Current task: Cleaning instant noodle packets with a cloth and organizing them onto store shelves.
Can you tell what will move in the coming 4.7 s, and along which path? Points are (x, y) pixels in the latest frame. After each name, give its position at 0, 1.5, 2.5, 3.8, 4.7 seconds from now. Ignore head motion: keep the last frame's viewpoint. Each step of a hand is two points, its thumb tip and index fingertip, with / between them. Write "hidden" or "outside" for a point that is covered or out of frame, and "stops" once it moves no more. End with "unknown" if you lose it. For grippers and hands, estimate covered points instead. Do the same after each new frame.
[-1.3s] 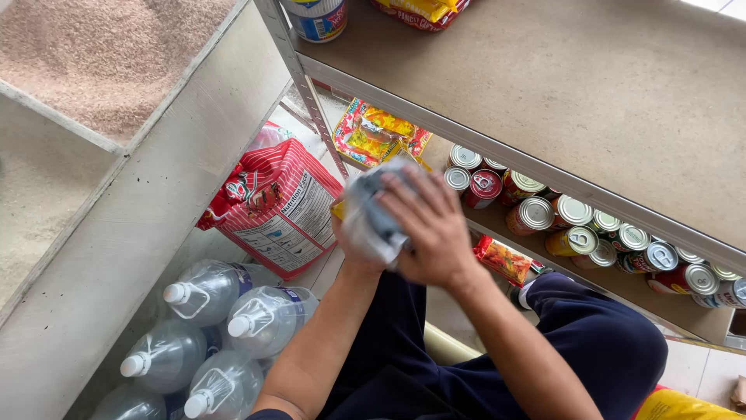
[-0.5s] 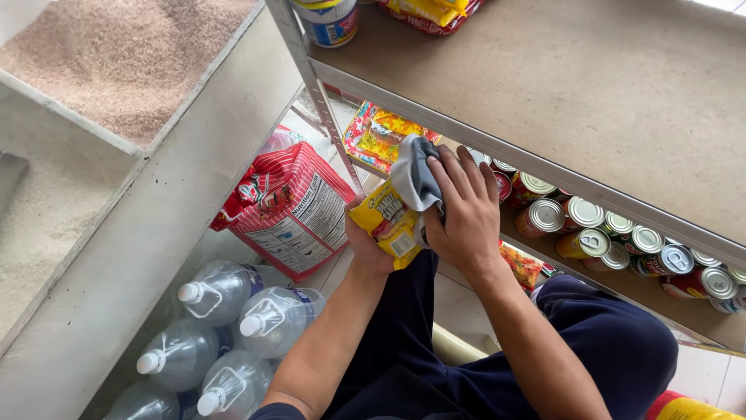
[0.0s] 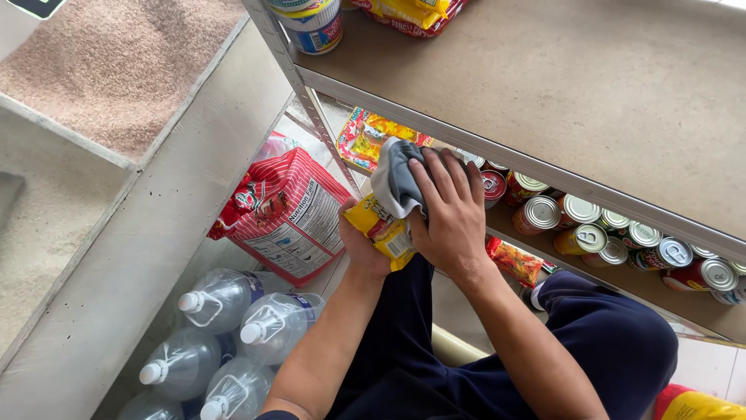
gray cleaning cloth: (399, 177) (370, 277) (373, 242) (476, 288) (482, 279)
yellow noodle packet: (385, 224) (379, 200) (396, 194) (361, 118) (346, 90)
left hand: (349, 200)/(389, 179) (332, 210)/(381, 185) (332, 205)/(389, 194) (378, 129)/(384, 115) (356, 119)/(361, 97)
right hand: (413, 208)/(414, 160) (398, 289)/(368, 267) (401, 268)/(374, 228) (484, 294)/(488, 295) (489, 286)/(493, 285)

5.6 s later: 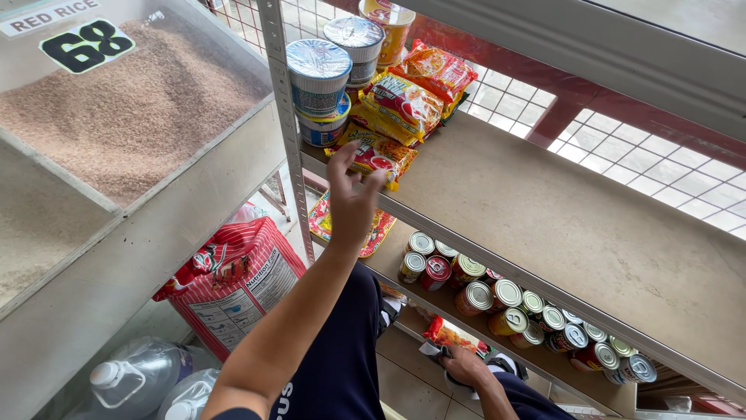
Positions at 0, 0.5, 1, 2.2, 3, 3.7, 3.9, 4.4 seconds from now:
stack of orange, yellow and green noodle packets: (441, 71) (441, 71) (436, 78) (494, 121) stops
stack of yellow and red noodle packets: (399, 106) (399, 106) (399, 106) (402, 113) (412, 104) (425, 97) (431, 95) (437, 95)
left hand: (379, 169)/(356, 143) (453, 120)/(465, 91) (459, 126)/(460, 107) (402, 145)/(406, 96) (435, 150)/(412, 131) (439, 112)/(410, 119) (442, 102)/(415, 111) (452, 107)/(427, 100)

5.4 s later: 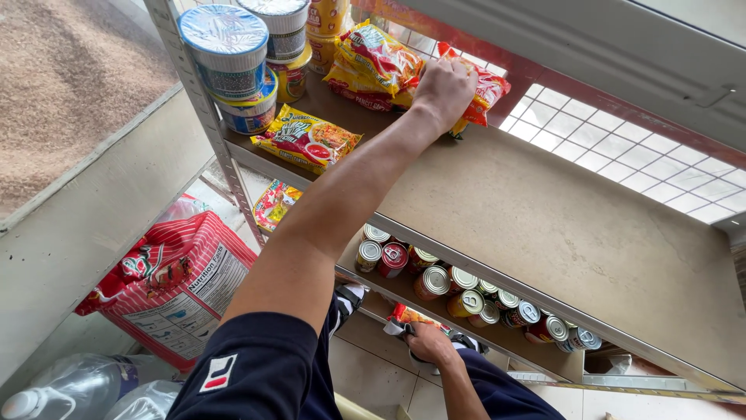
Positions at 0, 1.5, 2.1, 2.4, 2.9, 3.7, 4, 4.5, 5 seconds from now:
stack of orange, yellow and green noodle packets: (476, 93) (496, 103) (500, 89) stops
stack of yellow and red noodle packets: (373, 68) (373, 68) (373, 68) (373, 68) (373, 68) (384, 69) (387, 70) (394, 73) (388, 70)
left hand: (461, 92)/(458, 79) (388, 110)/(388, 74) (356, 76)/(373, 49) (340, 67)/(357, 41) (329, 46)/(330, 37) (348, 80)/(349, 46) (358, 51)/(366, 42) (371, 65)/(384, 51) (365, 49)/(373, 42)

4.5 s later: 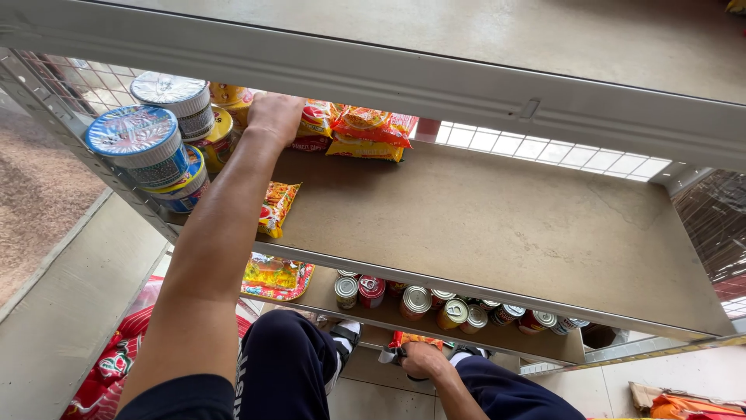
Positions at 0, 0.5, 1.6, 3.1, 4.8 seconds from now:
yellow noodle packet: (272, 208) (272, 208) (272, 208) (233, 202) (279, 153)
left hand: (289, 119)/(297, 103) (279, 107)/(284, 99) (391, 158)/(396, 115) (311, 224)/(293, 192) outside

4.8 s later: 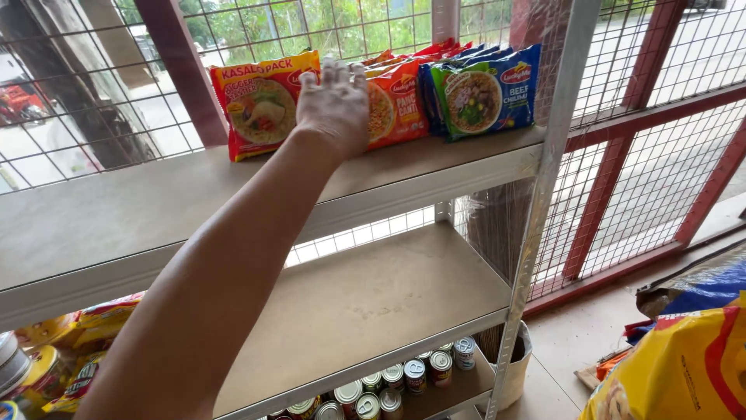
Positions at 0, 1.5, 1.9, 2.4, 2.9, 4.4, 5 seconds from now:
orange pancit canton packet: (382, 107) outside outside outside outside outside outside
left hand: (350, 117)/(360, 57) outside outside outside outside outside outside

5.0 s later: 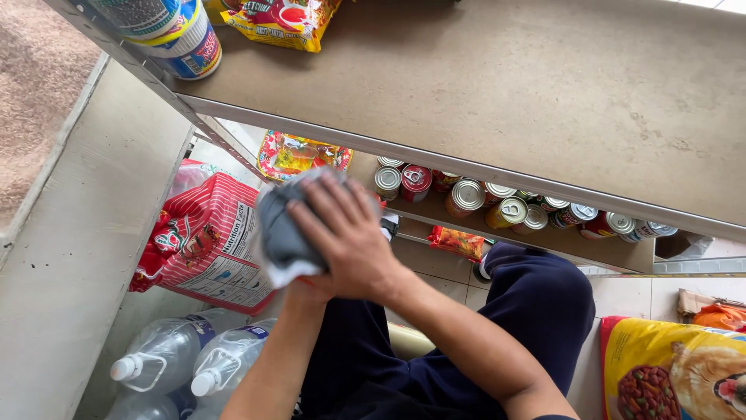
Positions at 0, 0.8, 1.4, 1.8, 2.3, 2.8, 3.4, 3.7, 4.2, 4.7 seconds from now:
gray cleaning cloth: (291, 230) (317, 199) (294, 194) (303, 197) (307, 205) (303, 205) (300, 203) (290, 248) (288, 267) (273, 270)
orange pancit canton packet: (299, 246) (306, 242) (305, 247) (307, 239) (301, 238) (296, 241) (299, 245) (306, 189) stops
left hand: (289, 225)/(305, 197) (286, 206)/(319, 180) (276, 219)/(298, 180) (286, 207)/(319, 180) (298, 216)/(315, 186) (279, 213)/(314, 187) (278, 214)/(310, 189) (280, 232)/(294, 204) (301, 221)/(327, 207) (281, 246)/(286, 217)
right hand: (301, 277)/(294, 206) (330, 229)/(318, 174) (302, 239)/(285, 179) (314, 230)/(300, 178) (320, 235)/(308, 178) (315, 237)/(301, 184) (302, 236)/(293, 180) (306, 266)/(274, 234) (313, 287)/(265, 262) (297, 298)/(247, 265)

